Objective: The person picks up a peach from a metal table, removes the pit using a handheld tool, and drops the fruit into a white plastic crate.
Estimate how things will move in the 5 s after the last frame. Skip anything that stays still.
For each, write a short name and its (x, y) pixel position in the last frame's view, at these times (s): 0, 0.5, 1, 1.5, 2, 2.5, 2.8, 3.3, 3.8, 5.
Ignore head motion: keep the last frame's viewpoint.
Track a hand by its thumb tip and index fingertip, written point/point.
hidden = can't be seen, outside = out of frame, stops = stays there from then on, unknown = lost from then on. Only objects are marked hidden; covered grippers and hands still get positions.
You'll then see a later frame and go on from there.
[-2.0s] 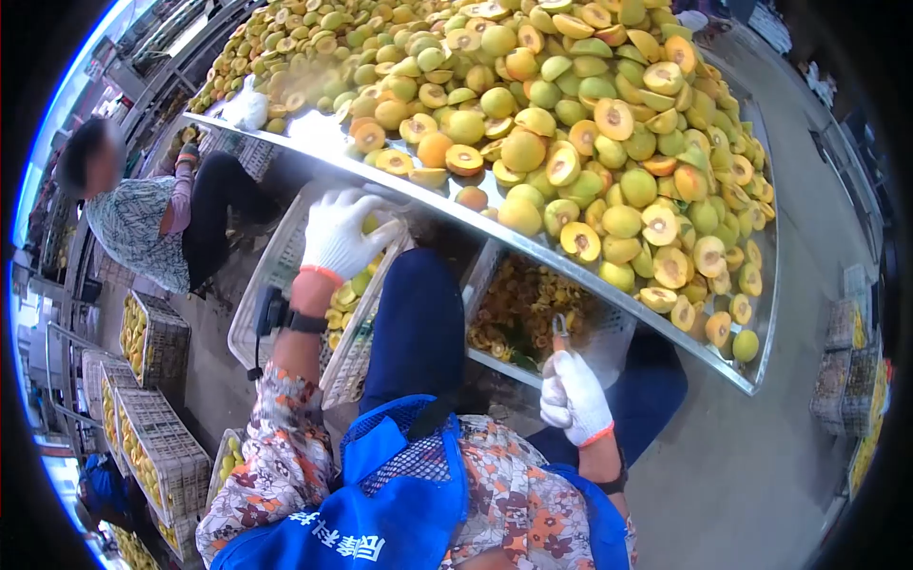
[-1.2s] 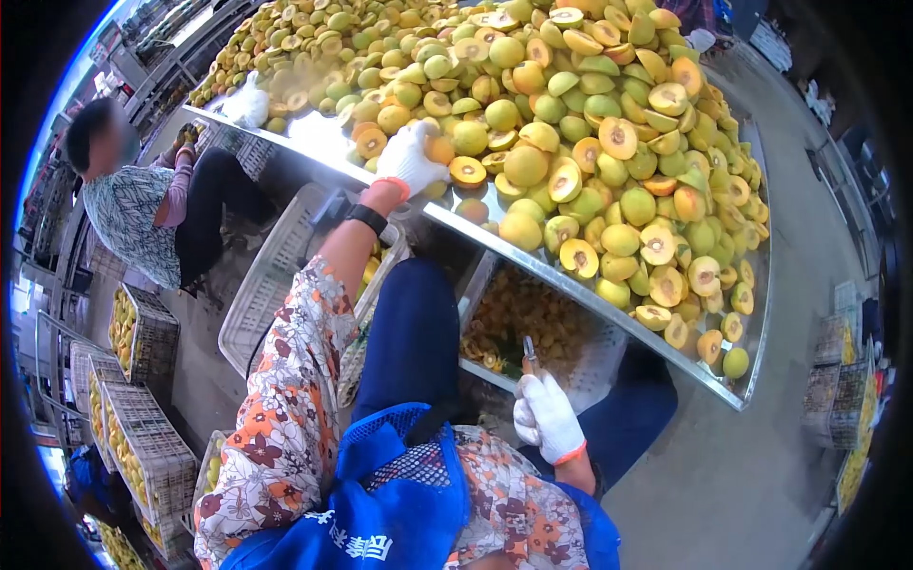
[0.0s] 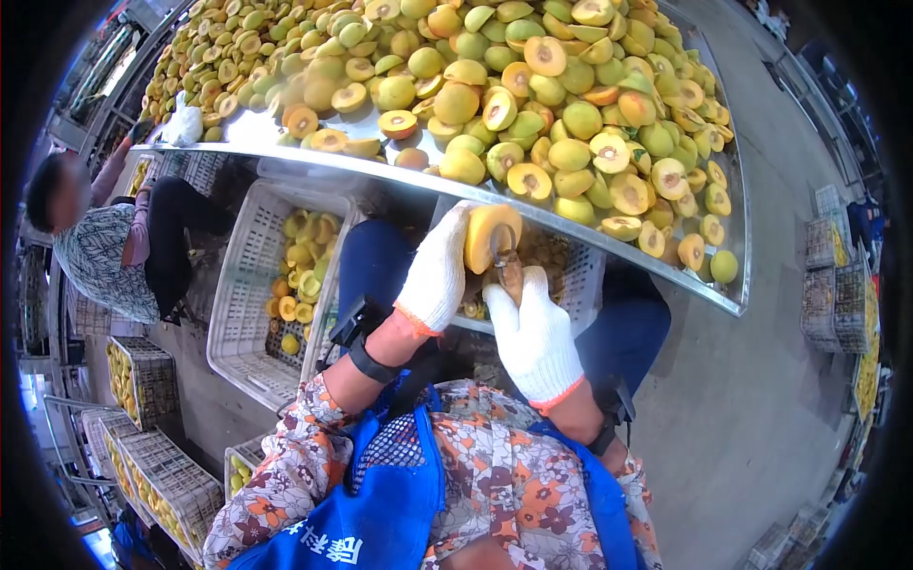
wooden-handled pitting tool: (509, 271) (508, 272) (502, 264) (494, 273) (500, 284) (499, 288) (506, 303) (494, 321) (488, 309) (524, 270)
orange peach half: (492, 235) (488, 234) (475, 228) (467, 226) (474, 233) (477, 243) (486, 260) (488, 278) (472, 224) hidden
yellow peach half: (461, 167) (461, 167) (461, 167) (461, 167) (461, 167) (461, 167) (461, 167) (461, 167) (461, 167) (440, 170)
left hand: (452, 215)/(483, 210) (469, 217)/(484, 211) (459, 214)/(483, 204) (458, 224)/(476, 208) (480, 226)/(490, 216) (492, 243)/(494, 222) (496, 251)/(492, 231) (495, 268)/(509, 256) (431, 191)/(492, 196) (413, 149)/(443, 140)
right hand: (488, 303)/(512, 283) (486, 309)/(486, 293) (480, 302)/(490, 286) (473, 293)/(492, 280) (483, 326)/(478, 305) (488, 306)/(494, 312) (491, 315)/(494, 320) (499, 326)/(488, 345) (509, 307)/(488, 339) (514, 306)/(518, 300)

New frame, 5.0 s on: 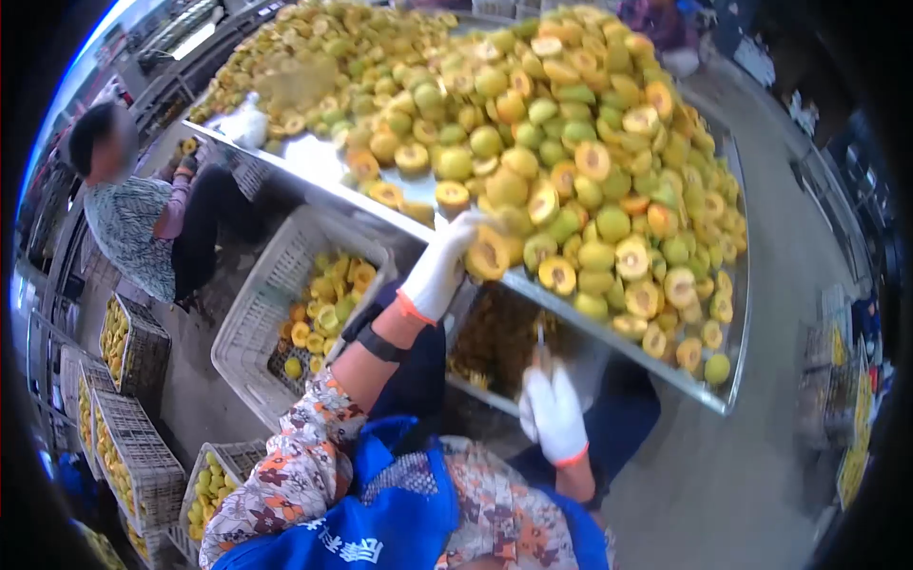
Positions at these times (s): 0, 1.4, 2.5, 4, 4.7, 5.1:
wooden-handled pitting tool: (541, 352) (528, 367) (527, 377) (518, 372) (515, 383) (530, 373)
yellow peach half: (488, 252) (536, 335) (510, 305) hidden hidden hidden
yellow-green peach half: hidden (511, 230) (511, 230) (510, 340) (520, 349) (541, 339)
left hand: (473, 231)/(497, 227) (540, 317)/(548, 319) (479, 262)/(523, 279) (486, 279)/(525, 321) (537, 297)/(527, 352) (543, 324)/(550, 327)
right hand: (526, 381)/(530, 377) (510, 385)/(510, 377) (536, 383)/(515, 402) (502, 392)/(512, 376) (502, 398)/(515, 385) (517, 388)/(514, 382)

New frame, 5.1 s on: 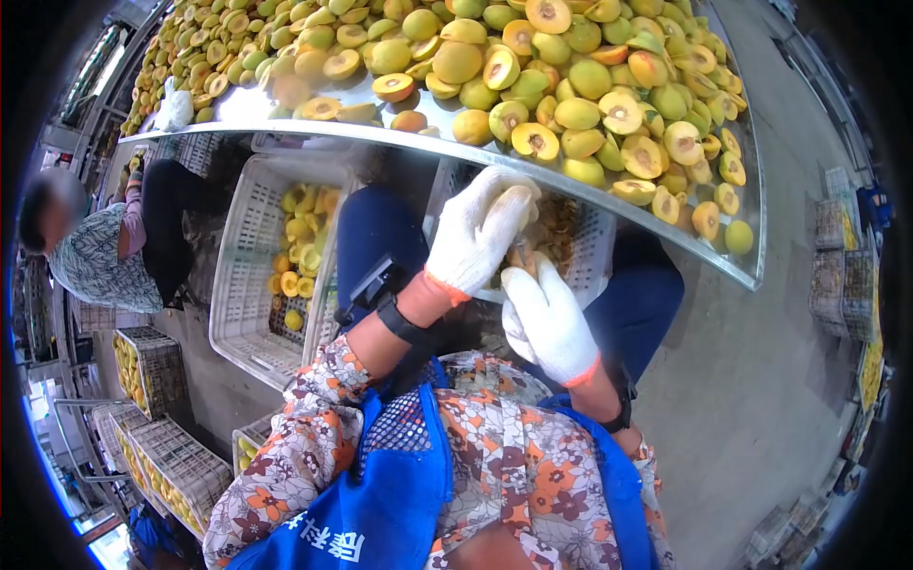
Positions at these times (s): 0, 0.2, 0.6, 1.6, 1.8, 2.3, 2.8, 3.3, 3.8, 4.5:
wooden-handled pitting tool: (522, 261) (513, 268) (510, 273) (518, 268) (533, 254) (524, 239) (533, 255) (531, 262) (531, 276) (527, 279)
yellow-green peach half: (522, 214) (517, 230) (513, 233) hidden hidden hidden hidden hidden hidden hidden
large yellow-orange peach half: (456, 61) (456, 61) (456, 61) (449, 44) (433, 88) (492, 183) (517, 204) (521, 212) (531, 234) (536, 246)
left hand: (523, 196)/(534, 199) (515, 193)/(531, 224) (521, 199)/(539, 230) (458, 74)/(455, 38) (429, 92)/(437, 64) (473, 162)/(502, 148) (513, 210)/(527, 175) (526, 192)/(533, 180) (535, 213)/(544, 216) (536, 222)/(547, 232)
right hand: (510, 283)/(506, 277) (512, 290)/(505, 295) (518, 286)/(505, 312) (514, 294)/(523, 304) (521, 290)/(526, 285) (510, 277)/(504, 259) (516, 284)/(519, 270) (517, 281)/(512, 277) (524, 297)/(516, 298) (537, 288)/(521, 315)

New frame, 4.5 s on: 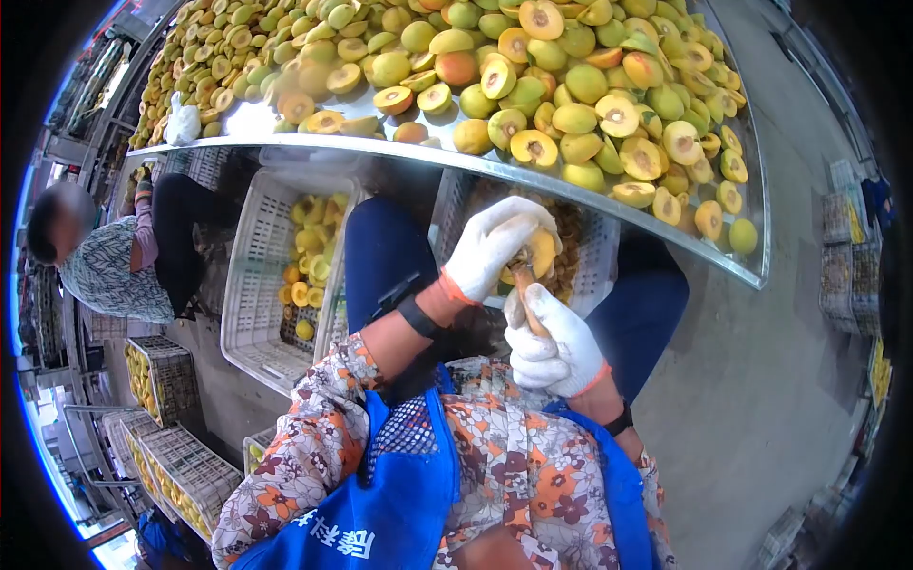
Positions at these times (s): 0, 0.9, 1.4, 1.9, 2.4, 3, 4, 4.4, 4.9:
wooden-handled pitting tool: (525, 285) (517, 271) (542, 264) (519, 259) (526, 276) (528, 272) (532, 278) (532, 276) (537, 292)
greenish peach half: (506, 128) (506, 128) (483, 177) (493, 226) (516, 233) (516, 227) (515, 235) (518, 237) (524, 247)
left hand: (533, 229)/(545, 238) (482, 134)/(472, 106) (487, 175)/(486, 147) (481, 197)/(495, 193) (504, 206)/(523, 209) (499, 199)/(522, 207) (508, 223)/(521, 209) (524, 235)/(530, 220) (530, 245)/(536, 228)
right hand: (535, 293)/(520, 320) (517, 293)/(517, 307) (534, 291)/(525, 290) (509, 299)/(508, 283) (511, 315)/(512, 290) (513, 305)/(508, 290) (505, 321)/(509, 295) (524, 296)/(518, 299) (524, 309)/(514, 304)

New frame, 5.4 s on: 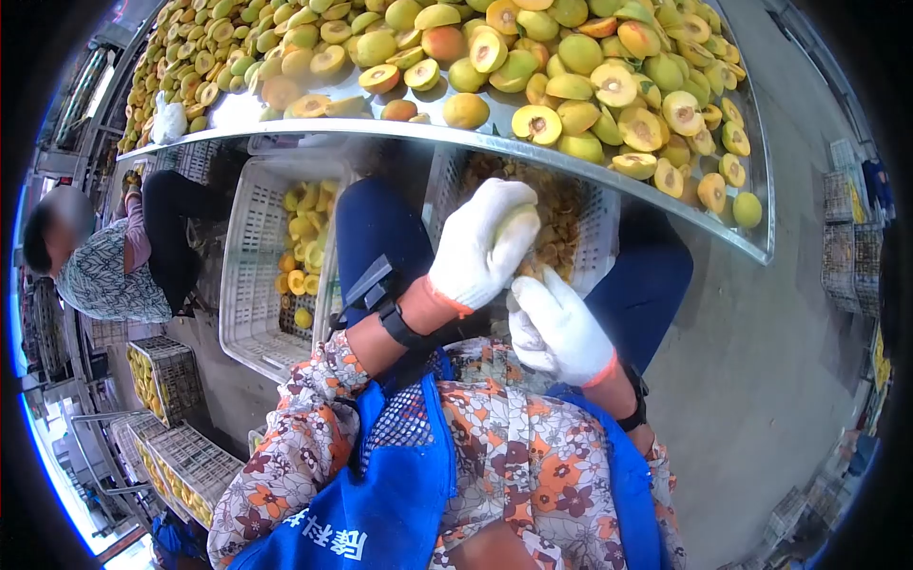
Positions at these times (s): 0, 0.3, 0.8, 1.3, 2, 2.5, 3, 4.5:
wooden-handled pitting tool: (528, 269) (521, 265) (520, 269) (516, 265) (509, 250) (525, 231) (542, 235) (522, 244)
yellow-orange peach half: (465, 111) (465, 111) (465, 111) (465, 111) (465, 111) (469, 108) (464, 93) (529, 203)
left hand: (519, 209)/(531, 203) (521, 209)/(534, 217) (524, 211)/(541, 230) (524, 199)/(547, 217) (437, 117)/(419, 95) (483, 114)/(463, 88) (462, 91)/(475, 76) (507, 160)/(542, 189)
right hand: (520, 286)/(508, 287) (519, 283)/(510, 292) (528, 280)/(519, 305) (532, 267)/(518, 298) (511, 275)/(509, 286) (518, 255)/(518, 263) (529, 261)/(528, 267) (515, 265)/(503, 262)

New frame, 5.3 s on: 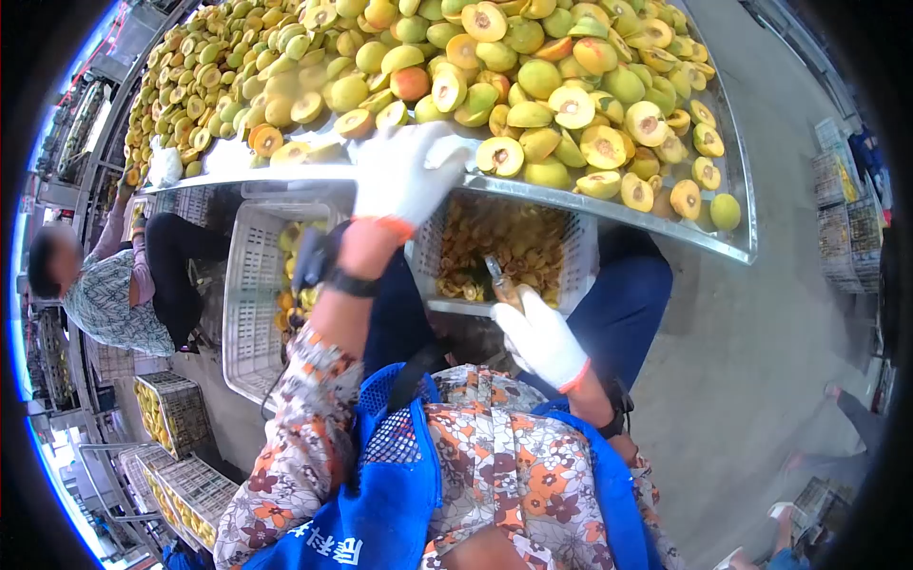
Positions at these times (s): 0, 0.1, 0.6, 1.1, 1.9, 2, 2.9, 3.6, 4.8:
wooden-handled pitting tool: (502, 286) (506, 289) (521, 249) (498, 271) (504, 286) (501, 283) (496, 281) (498, 292) (466, 298)
yellow peach half: (499, 157) (503, 153) (472, 187) (479, 228) (491, 237) (491, 240) (487, 253) (501, 256) (472, 272)
left hand: (458, 157)/(439, 136) (508, 163)/(477, 138) (479, 184)/(473, 158) (446, 195)/(470, 191) (490, 213)/(496, 213) (489, 211)/(494, 215) (494, 206)/(502, 245) (496, 236)/(499, 241) (472, 237)/(495, 261)
right hand: (499, 314)/(507, 317) (501, 317)/(510, 316) (504, 289)/(519, 266) (480, 299)/(500, 273) (485, 313)/(495, 295) (485, 310)/(493, 297) (490, 307)/(490, 309) (495, 311)/(496, 327) (480, 300)/(466, 327)

